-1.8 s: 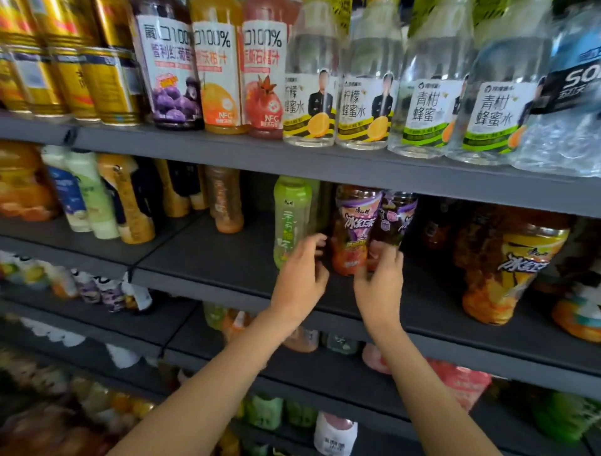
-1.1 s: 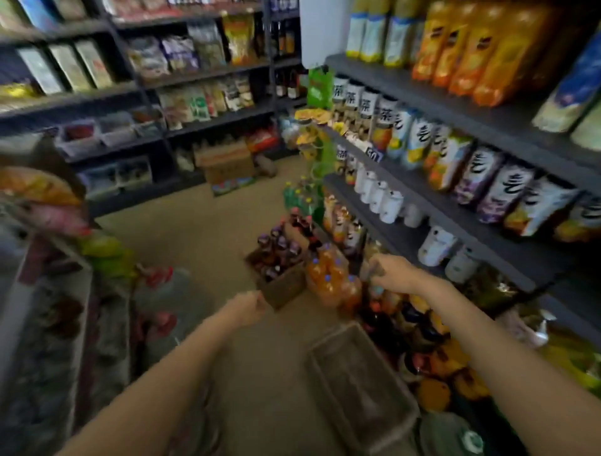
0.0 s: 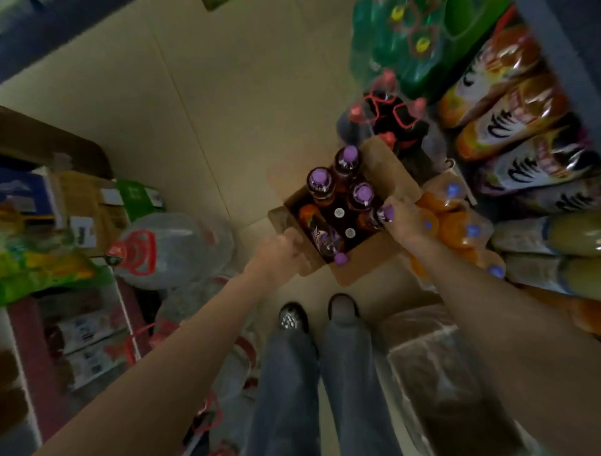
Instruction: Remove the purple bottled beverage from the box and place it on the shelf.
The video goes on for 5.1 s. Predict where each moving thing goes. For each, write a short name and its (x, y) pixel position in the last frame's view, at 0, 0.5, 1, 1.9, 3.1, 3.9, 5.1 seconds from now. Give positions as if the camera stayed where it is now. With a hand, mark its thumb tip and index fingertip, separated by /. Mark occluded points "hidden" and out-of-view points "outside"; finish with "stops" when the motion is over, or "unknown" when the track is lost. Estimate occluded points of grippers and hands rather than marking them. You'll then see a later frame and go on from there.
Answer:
purple-capped iced tea bottle: (376, 218) (320, 218) (247, 223) hidden hidden hidden hidden
left hand: (298, 250)/(297, 240) (334, 247)/(315, 199) (268, 240)/(247, 209) unknown
right hand: (390, 222)/(386, 211) (320, 216)/(326, 197) (324, 256)/(339, 240) unknown

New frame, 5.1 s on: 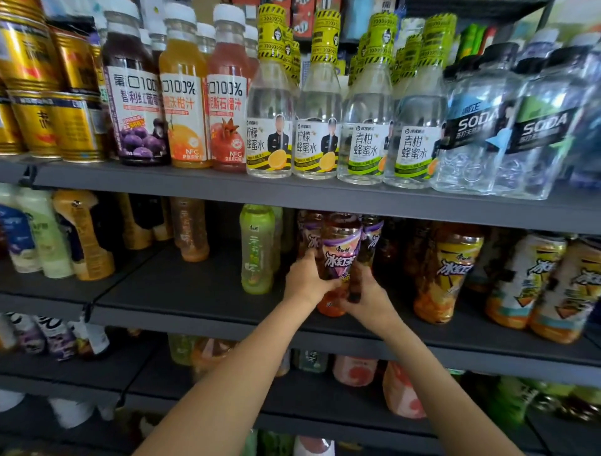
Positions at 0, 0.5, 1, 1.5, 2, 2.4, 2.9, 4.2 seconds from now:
purple-capped iced tea bottle: (338, 263) (347, 251) hidden hidden hidden hidden hidden hidden
left hand: (342, 280)/(321, 255) (301, 293)/(298, 272) outside unknown
right hand: (332, 301)/(344, 265) (333, 281)/(361, 270) (31, 368)/(32, 344) outside outside outside outside outside

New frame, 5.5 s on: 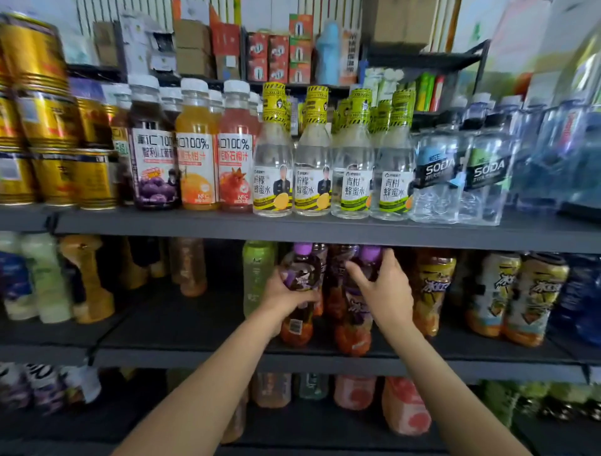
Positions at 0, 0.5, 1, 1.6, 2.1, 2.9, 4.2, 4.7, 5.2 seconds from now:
purple-capped iced tea bottle: (300, 294) (309, 291) (319, 289) (331, 283) hidden hidden hidden hidden hidden
purple-capped iced tea bottle: (358, 301) (354, 287) (358, 280) (360, 274) hidden hidden hidden hidden (319, 276)
purple-capped iced tea bottle: outside outside outside outside outside outside outside outside (310, 292)
left hand: (321, 298)/(299, 276) (319, 316)/(306, 287) (324, 308)/(312, 285) (314, 319)/(308, 301) outside unknown
right hand: (346, 264)/(377, 253) (342, 278)/(375, 244) (348, 299)/(362, 291) (348, 314)/(347, 303) outside outside outside outside (261, 310)/(302, 299)

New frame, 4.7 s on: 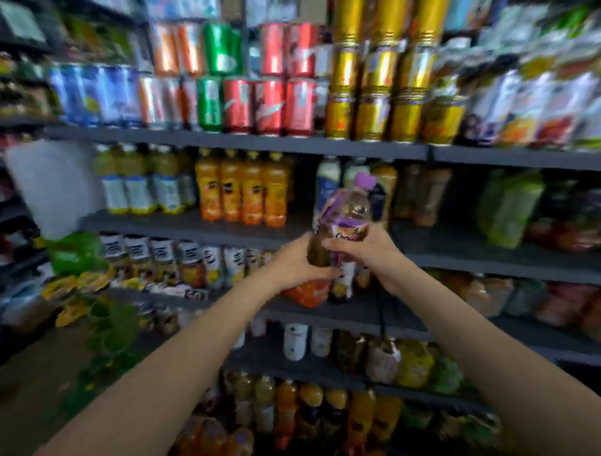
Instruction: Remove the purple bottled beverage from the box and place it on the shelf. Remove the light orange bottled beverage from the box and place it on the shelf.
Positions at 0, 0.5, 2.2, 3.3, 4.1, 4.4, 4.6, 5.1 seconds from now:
purple-capped iced tea bottle: (333, 237) (594, 218) hidden hidden hidden hidden hidden hidden
light orange white-capped bottle: hidden hidden outside outside outside outside outside (66, 350)
left hand: (348, 274)/(329, 246) (532, 262)/(527, 248) outside outside outside outside outside (36, 380)/(20, 372)
right hand: (322, 248)/(326, 232) (582, 224)/outside outside/(143, 437) outside outside outside outside (82, 346)/(71, 336)

